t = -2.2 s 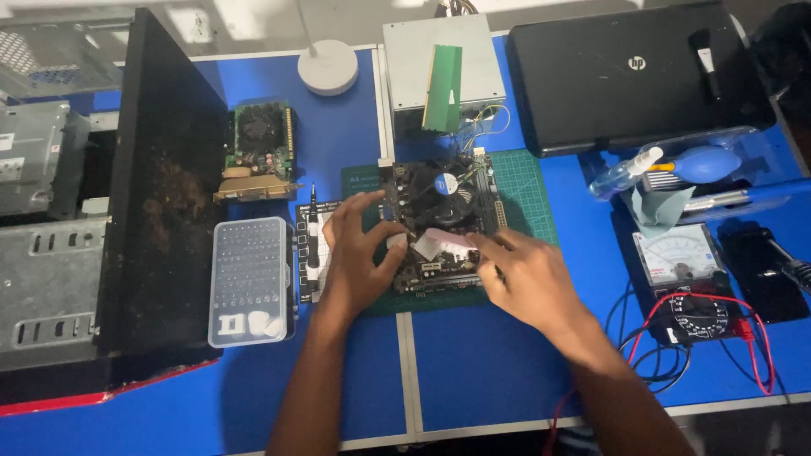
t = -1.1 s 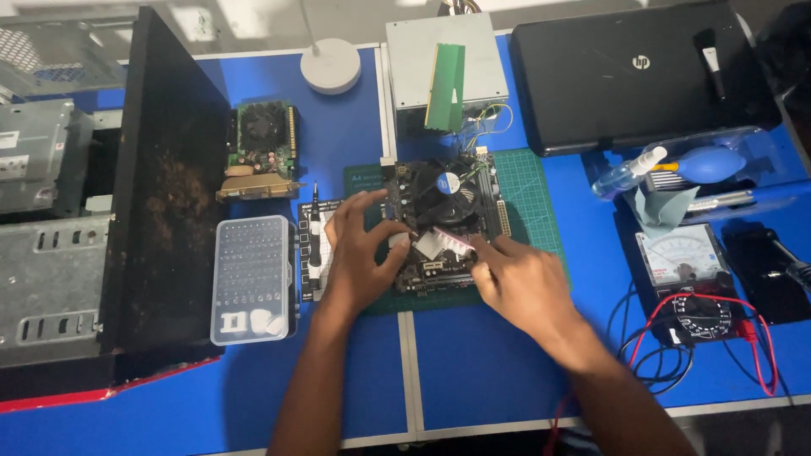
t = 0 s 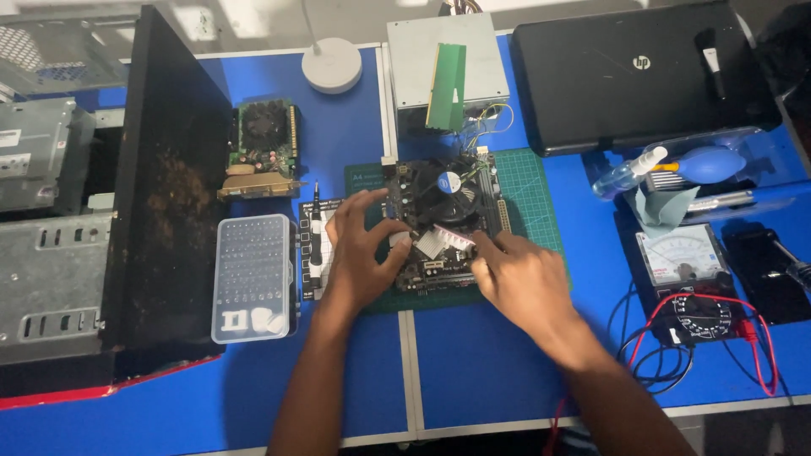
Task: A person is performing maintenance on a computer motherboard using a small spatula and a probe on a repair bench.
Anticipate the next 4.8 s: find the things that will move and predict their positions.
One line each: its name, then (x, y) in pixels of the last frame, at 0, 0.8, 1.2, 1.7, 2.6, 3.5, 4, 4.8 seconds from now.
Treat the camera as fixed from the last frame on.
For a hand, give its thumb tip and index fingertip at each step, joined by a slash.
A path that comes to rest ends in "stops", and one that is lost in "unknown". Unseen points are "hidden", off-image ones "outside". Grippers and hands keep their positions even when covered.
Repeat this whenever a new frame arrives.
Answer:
small pink cleaning brush: (461, 239) (461, 238) (462, 238) (451, 243) (486, 234) (488, 235) (492, 232) (503, 234)
right hand: (492, 254)/(475, 241) (488, 251)/(473, 243) (494, 247)/(475, 238) (478, 259)/(464, 251) (515, 245)/(505, 241) (514, 243)/(499, 232) (522, 241)/(501, 233) (534, 236)/(511, 238)

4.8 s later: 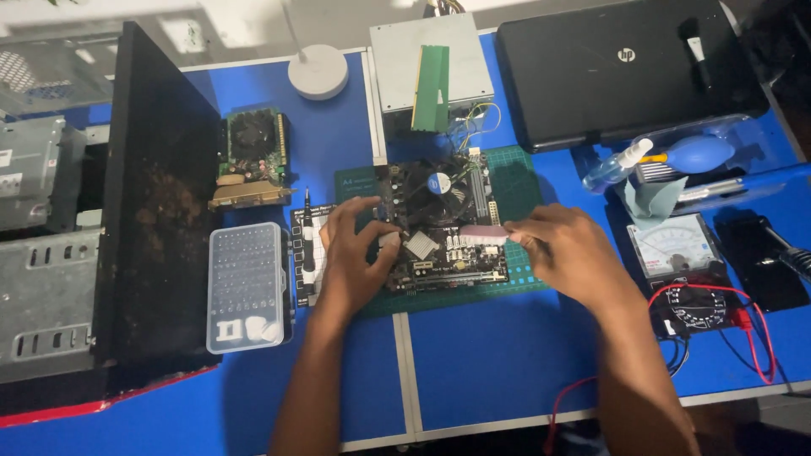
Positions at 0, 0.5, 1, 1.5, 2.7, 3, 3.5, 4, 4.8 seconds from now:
small pink cleaning brush: (492, 233) (477, 235) (469, 237) (490, 239) (460, 243) (484, 232) (483, 229) (470, 233) (470, 236)
right hand: (522, 235)/(499, 237) (511, 238)/(487, 239) (496, 240)/(479, 242) (517, 246)/(502, 234) (486, 254)/(468, 241) (512, 244)/(491, 229) (509, 236)/(491, 223) (496, 242)/(479, 230) (495, 245)/(477, 231)

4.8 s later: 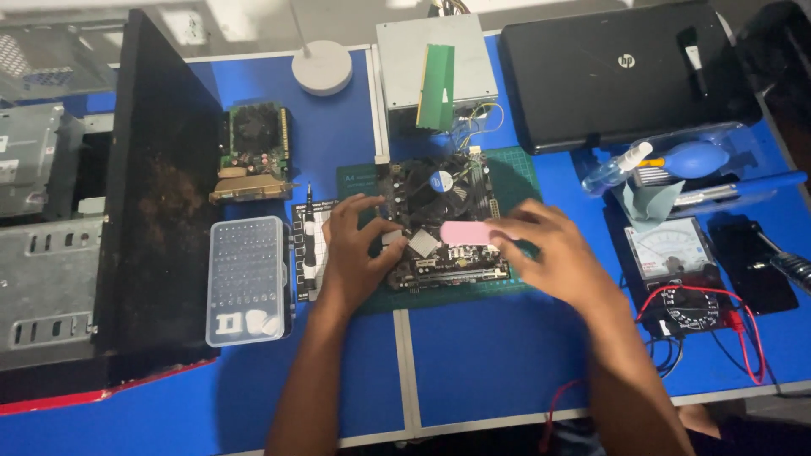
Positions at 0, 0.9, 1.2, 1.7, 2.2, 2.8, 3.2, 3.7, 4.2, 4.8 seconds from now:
small pink cleaning brush: (473, 233) (482, 232) (458, 238) (470, 235) (462, 235) (459, 243) (475, 233) (460, 240) (483, 235) (477, 231)
right hand: (497, 242)/(480, 228) (508, 243)/(492, 230) (479, 246)/(466, 237) (489, 246)/(477, 233) (479, 246)/(467, 230) (474, 253)/(467, 241) (492, 243)/(485, 231) (474, 251)/(466, 237) (502, 246)/(491, 233) (496, 241)/(486, 228)

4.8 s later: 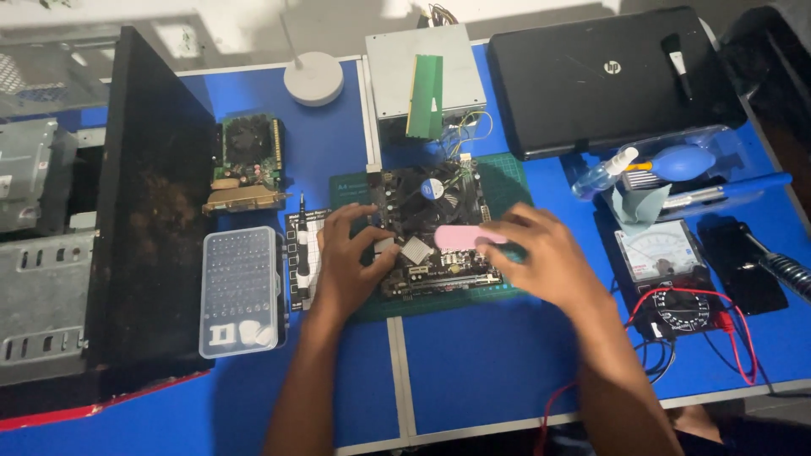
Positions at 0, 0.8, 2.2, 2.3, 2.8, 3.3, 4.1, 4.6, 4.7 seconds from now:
small pink cleaning brush: (466, 237) (453, 246) (444, 257) (450, 259) (437, 254) (435, 254) (438, 245) (444, 243) (435, 245)
left hand: (395, 244)/(391, 239) (396, 245)/(390, 238) (396, 246)/(389, 240) (395, 245)/(389, 239) (395, 244)/(389, 239) (394, 245)/(388, 240) (393, 244)/(387, 236) (367, 229)/(381, 224) (366, 229)/(381, 223)
right hand: (486, 247)/(475, 234) (470, 254)/(460, 243) (460, 264)/(450, 253) (469, 266)/(461, 255) (452, 261)/(449, 252) (454, 264)/(446, 253) (461, 256)/(450, 247) (470, 254)/(453, 243) (468, 262)/(442, 245)

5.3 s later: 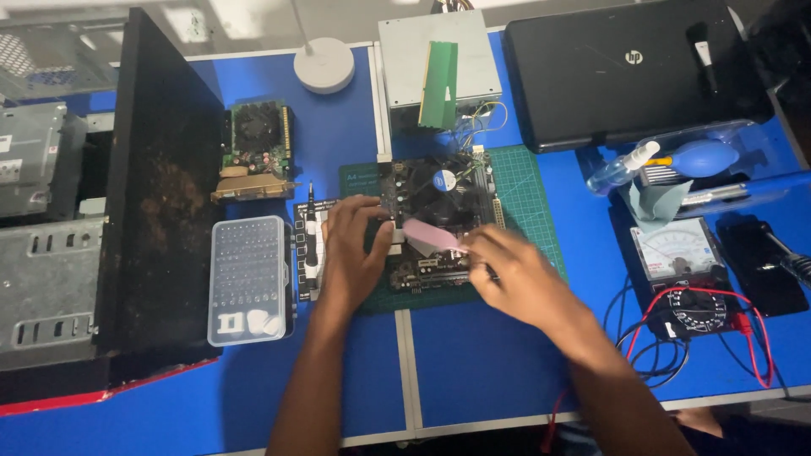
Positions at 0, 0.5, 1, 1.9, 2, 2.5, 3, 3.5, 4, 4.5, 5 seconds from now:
small pink cleaning brush: (440, 237) (484, 230) (492, 230) (490, 235) (488, 237) (490, 238) (493, 235) (494, 242) (487, 273) (509, 264) (477, 271)
left hand: (388, 222)/(387, 217) (389, 222)/(389, 224) (398, 229)/(392, 227) stops
right hand: (473, 260)/(458, 255) (507, 240)/(500, 235) (522, 236)/(504, 228) (517, 242)/(501, 231) (514, 242)/(497, 232) (516, 248)/(506, 234) (524, 243)/(511, 230) (524, 250)/(509, 236) (510, 280)/(502, 277) (534, 271)/(528, 276) (499, 274)/(482, 272)

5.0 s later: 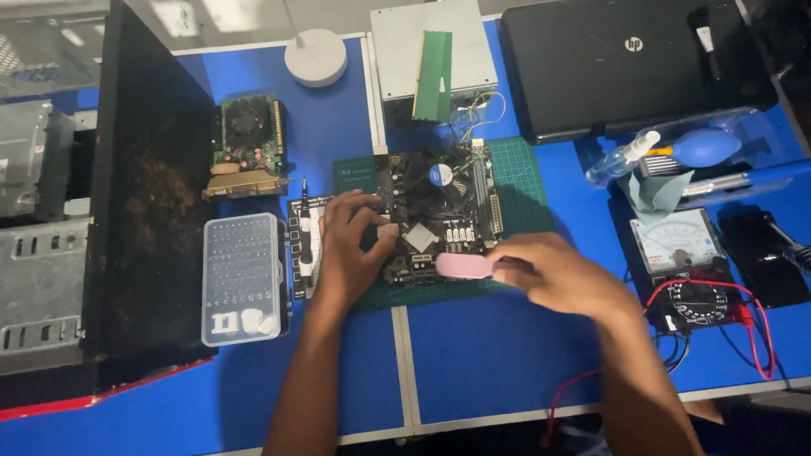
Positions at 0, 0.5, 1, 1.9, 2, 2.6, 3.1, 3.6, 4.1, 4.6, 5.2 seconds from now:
small pink cleaning brush: (473, 266) (468, 267) (446, 271) (423, 294) (425, 290) (420, 293) (440, 290) (445, 288) (444, 290) (454, 290) (485, 286)
left hand: (395, 225)/(386, 228) (395, 227)/(385, 229) (394, 228)/(384, 228) (394, 229)/(383, 228) (393, 227)/(384, 228) (394, 228)/(385, 229) (395, 230)/(386, 230) (407, 241)/(388, 228) (410, 246)/(386, 228) stops
right hand: (495, 269)/(478, 268) (490, 271)/(485, 276) (472, 275)/(456, 277) (448, 298)/(441, 293) (452, 293)/(442, 291) (447, 297)/(437, 296) (471, 292)/(456, 285) (480, 290)/(461, 287) (477, 296)/(461, 291) (488, 293)/(472, 294) (521, 289)/(500, 284)

